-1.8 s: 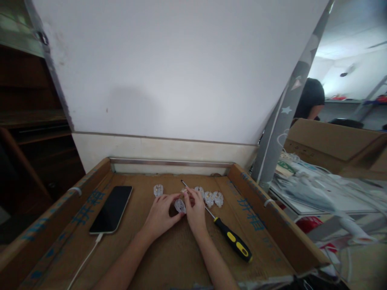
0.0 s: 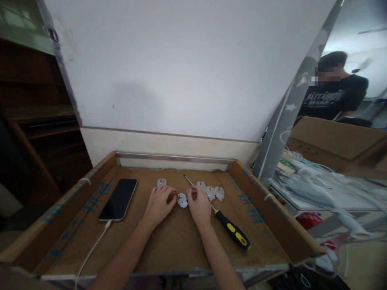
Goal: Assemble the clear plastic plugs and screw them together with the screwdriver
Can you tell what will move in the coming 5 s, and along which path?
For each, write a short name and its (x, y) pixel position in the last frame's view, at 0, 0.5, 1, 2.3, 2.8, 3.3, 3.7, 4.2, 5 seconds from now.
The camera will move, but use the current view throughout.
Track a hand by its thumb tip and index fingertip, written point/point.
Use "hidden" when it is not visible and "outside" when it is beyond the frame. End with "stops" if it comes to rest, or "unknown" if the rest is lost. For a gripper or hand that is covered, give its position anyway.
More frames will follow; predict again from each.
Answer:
clear plastic plug cover: (190, 193) (190, 193) (189, 195) (181, 189) (181, 192) (180, 192) (186, 188) stops
left hand: (175, 196)/(177, 193) (177, 196)/(178, 195) (175, 193)/(176, 193) (176, 190)/(175, 187) (177, 190)/(176, 190) (178, 192)/(177, 192) (172, 195)/(176, 191) (173, 200)/(175, 197) (171, 189)/(173, 184)
right hand: (191, 191)/(190, 188) (189, 192)/(187, 187) (188, 190)/(188, 186) (184, 191)/(184, 184) (183, 192)/(182, 186) (182, 192)/(181, 187) (190, 187)/(191, 182) (188, 188)/(189, 184) (187, 189)/(188, 183)

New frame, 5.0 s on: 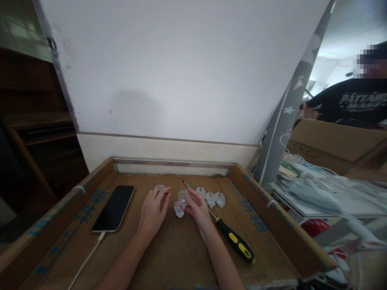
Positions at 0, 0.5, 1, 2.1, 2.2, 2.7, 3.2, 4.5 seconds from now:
left hand: (169, 197)/(172, 190) (176, 200)/(178, 199) (175, 200)/(179, 196) (177, 205)/(186, 198) (175, 205)/(185, 197) (177, 208)/(181, 204) (176, 208)/(178, 207) (177, 212)/(178, 211)

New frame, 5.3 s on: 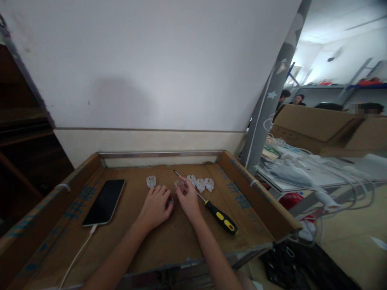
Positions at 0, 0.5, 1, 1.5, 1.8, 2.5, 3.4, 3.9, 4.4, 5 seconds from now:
clear plastic plug cover: (180, 185) (177, 184) (174, 184) (174, 186) (172, 186) (171, 187) stops
left hand: (170, 202)/(170, 200) (170, 195)/(171, 194) (164, 188)/(168, 185) (167, 190)/(169, 182) (167, 188)/(167, 180) (166, 189)/(167, 185) (167, 188)/(169, 188) (165, 187)/(166, 185) stops
right hand: (177, 186)/(179, 178) (177, 187)/(179, 177) (172, 192)/(174, 175) (170, 192)/(172, 178) (169, 193)/(171, 180) (169, 194)/(170, 180) (169, 195)/(170, 183) (168, 194)/(169, 183) (169, 194)/(169, 183) (170, 192)/(169, 184)

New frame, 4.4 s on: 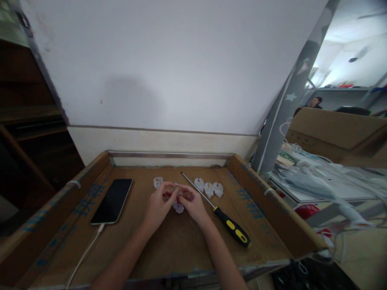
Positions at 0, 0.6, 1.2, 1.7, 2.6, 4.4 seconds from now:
clear plastic plug cover: (178, 190) (177, 192) (177, 193) (184, 184) (183, 184) (186, 182)
left hand: (176, 192)/(174, 188) (175, 191)/(172, 186) (175, 192)/(173, 186) (131, 187)/(119, 173) (110, 199)/(106, 192) (102, 214)/(116, 203)
right hand: (176, 197)/(176, 186) (178, 195)/(176, 186) (176, 198)/(175, 188) (186, 187)/(186, 179) (186, 189)/(186, 181) (189, 187)/(188, 180)

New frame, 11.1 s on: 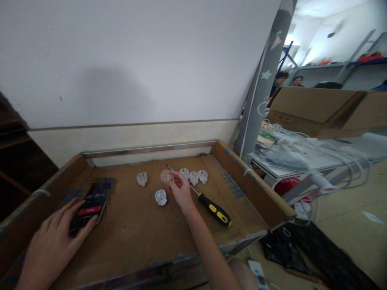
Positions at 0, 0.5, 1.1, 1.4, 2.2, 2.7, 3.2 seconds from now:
white plastic plug base: (161, 197) (161, 197) (161, 197) (161, 197) (155, 192) (153, 191) (155, 186)
clear plastic plug cover: (166, 176) (166, 177) (166, 183) (167, 185) (165, 185) (156, 190) (156, 184)
left hand: (84, 219)/(89, 204) (164, 179)/(164, 171) (161, 181)/(161, 176) (161, 183)/(162, 177) (159, 198)/(155, 185) (157, 196)/(157, 184) (153, 193)/(155, 179)
right hand: (168, 180)/(168, 173) (164, 182)/(165, 175) (168, 179)/(165, 175) (169, 178)/(166, 177) (165, 178)/(166, 177) (157, 189)/(155, 183) (156, 189)/(156, 178)

